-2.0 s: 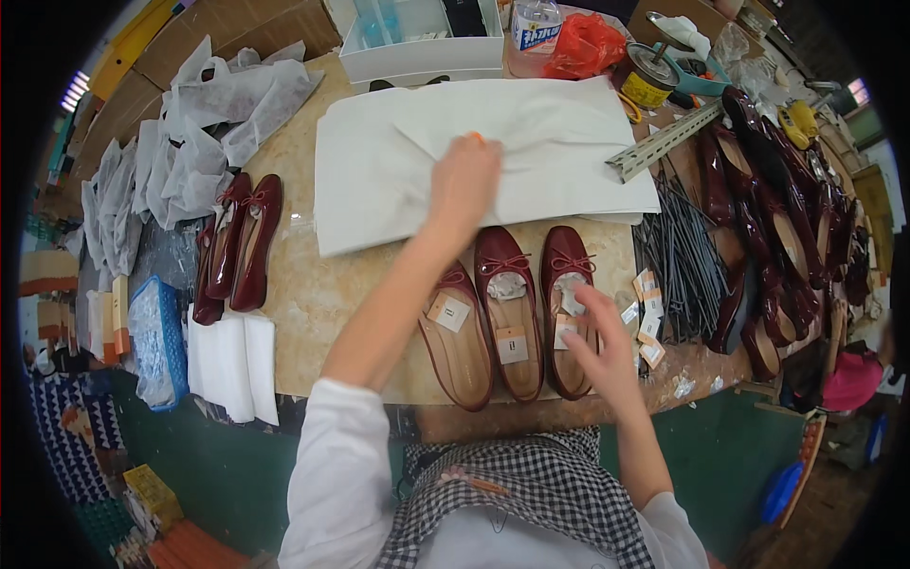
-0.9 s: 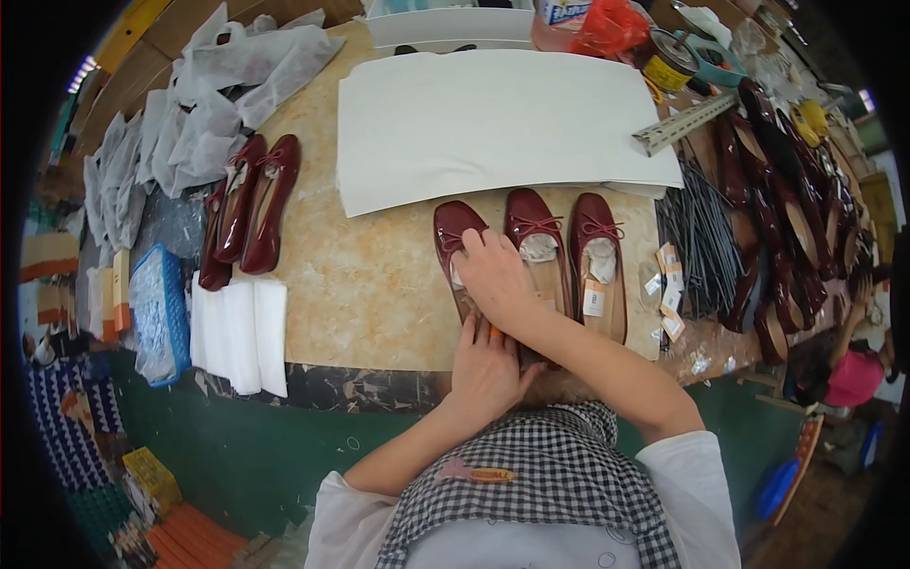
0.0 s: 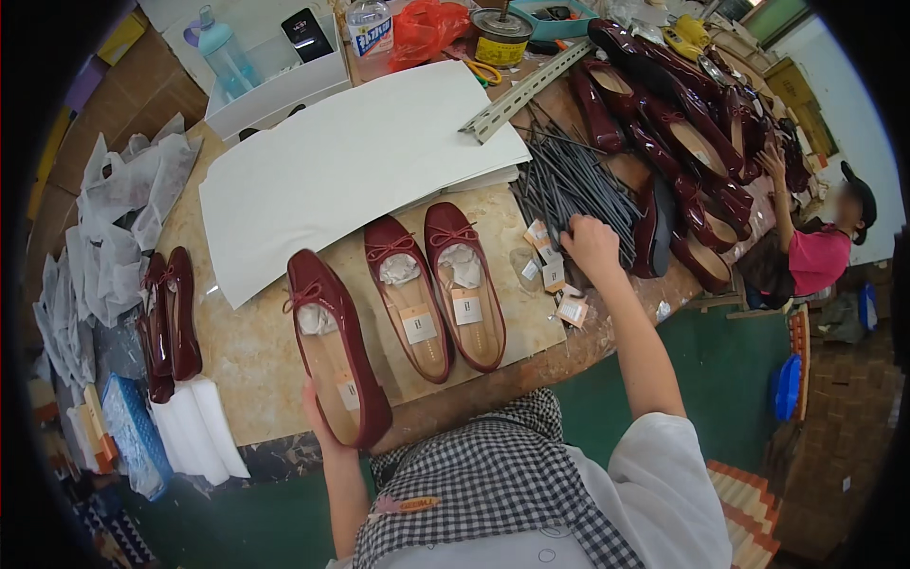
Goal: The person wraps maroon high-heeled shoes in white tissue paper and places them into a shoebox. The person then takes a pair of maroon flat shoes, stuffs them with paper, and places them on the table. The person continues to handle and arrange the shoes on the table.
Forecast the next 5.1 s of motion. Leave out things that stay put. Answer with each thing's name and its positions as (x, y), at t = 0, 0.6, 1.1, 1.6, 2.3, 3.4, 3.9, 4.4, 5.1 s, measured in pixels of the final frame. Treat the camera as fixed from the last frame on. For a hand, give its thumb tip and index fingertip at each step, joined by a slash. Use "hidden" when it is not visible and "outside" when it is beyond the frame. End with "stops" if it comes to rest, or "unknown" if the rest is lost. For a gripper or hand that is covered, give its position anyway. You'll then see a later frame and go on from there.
maroon flat shoe with bow: (336, 349) (336, 293) (354, 315) (299, 366) (286, 375) stops
maroon flat shoe with bow: (408, 299) (408, 299) (408, 299) (408, 299) (384, 302) (356, 304) (333, 343) stops
maroon flat shoe with bow: (465, 286) (465, 286) (465, 286) (465, 286) (465, 286) (465, 286) (463, 286) (389, 286) (388, 299)
white stuffing paper: (317, 319) (319, 260) (338, 278) (296, 344) (276, 348) stops
thin dark gray support stick: (580, 216) (381, 310) (366, 293) (303, 380) (284, 387) stops
thin dark gray support stick: hidden hidden hidden hidden (579, 225) (369, 299) (332, 354) stops
thin dark gray support stick: hidden hidden hidden hidden hidden hidden (557, 200) (455, 299) (397, 293)
left hand: (311, 380)/(336, 352) (303, 343)/(327, 300) (344, 374)/(354, 308) (287, 390)/(277, 378) (359, 337)/(404, 320) (356, 366)/(365, 313) (451, 314)/(426, 278) (353, 320)/(399, 298) (391, 335)/(399, 305)
right hand: (562, 229)/(575, 229) (419, 339)/(405, 313) (380, 308)/(374, 296) (578, 225)/(581, 211) (575, 266)/(577, 242) (390, 337)/(385, 306) (558, 215)/(566, 215) (492, 335)/(483, 305) (422, 330)/(417, 302)

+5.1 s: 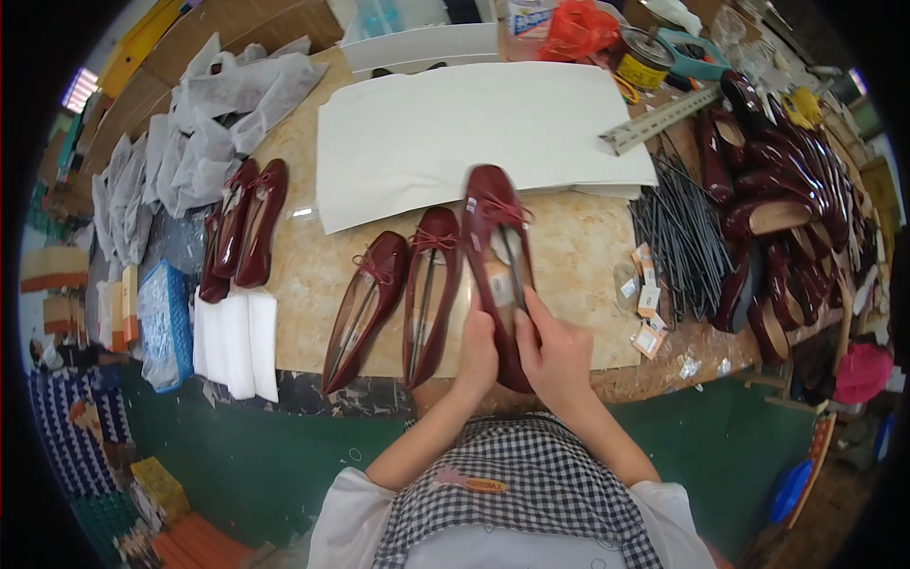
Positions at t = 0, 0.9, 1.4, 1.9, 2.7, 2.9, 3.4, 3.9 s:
maroon flat shoe with bow: (365, 313) (217, 207) (229, 195) (234, 207) stops
maroon flat shoe with bow: (431, 296) (251, 192) hidden hidden hidden hidden hidden hidden
maroon flat shoe with bow: (502, 273) (279, 231) (265, 224) (280, 211) stops
maroon flat shoe with bow: hidden hidden hidden (727, 166) (427, 318) (460, 312) stops
maroon flat shoe with bow: hidden hidden hidden (761, 214) (514, 297) stops
maroon flat shoe with bow: hidden hidden hidden (757, 112) (592, 279) (581, 298) (574, 274) (574, 274)
white stuffing paper: (481, 131) (481, 131) (481, 131) (481, 131) (481, 131) (481, 131) (467, 125) (536, 318)
left hand: (489, 309)/(500, 283) (251, 244)/(242, 230) (228, 215)/(217, 196) (544, 302)/(539, 242) (428, 330)/(403, 298) (461, 228)/(434, 181) (470, 128)/(466, 114) (528, 313)/(532, 293)
right hand: (524, 313)/(528, 286) (637, 321)/(635, 301) (795, 198)/(801, 176) (763, 200)/(757, 179) (613, 332)/(613, 301) (603, 347)/(607, 316) (620, 329)/(641, 293) (561, 352)/(572, 296)

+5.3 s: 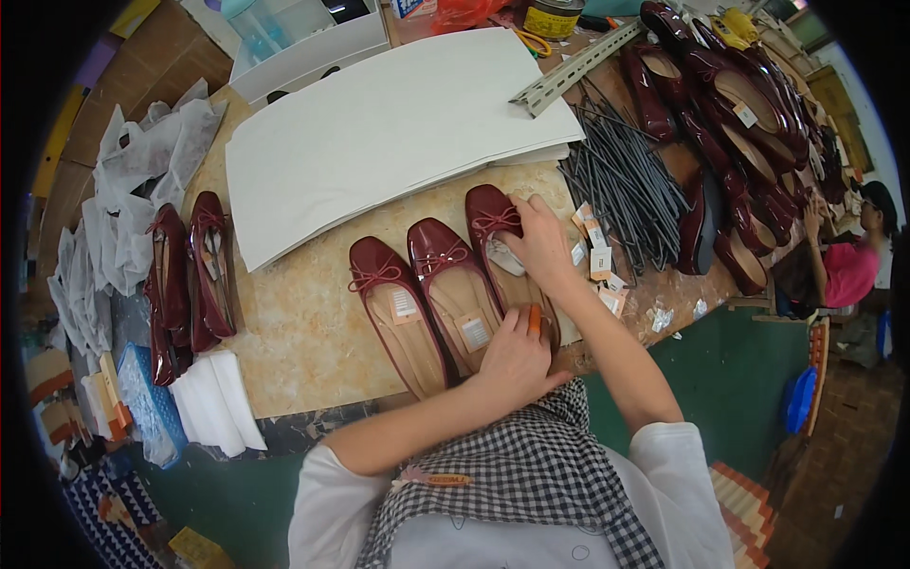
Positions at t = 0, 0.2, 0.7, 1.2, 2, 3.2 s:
maroon flat shoe with bow: (455, 296) (455, 296) (455, 296) (455, 296) (468, 329) (450, 304)
white stuffing paper: (398, 135) (398, 135) (379, 133) (548, 336) (459, 284) (440, 282)
white paper sheet: hidden hidden hidden (369, 193) (369, 193) (367, 135)
left hand: (566, 372)/(535, 328) (438, 181)/(413, 145) (376, 139)/(362, 110) (528, 348)/(529, 323) (530, 391)/(505, 356) (310, 120)/(297, 100)
right hand: (507, 234)/(518, 196) (543, 260)/(544, 224) (550, 287)/(548, 242) (527, 319)/(508, 283) (456, 294)/(451, 273) (496, 300)/(487, 260)

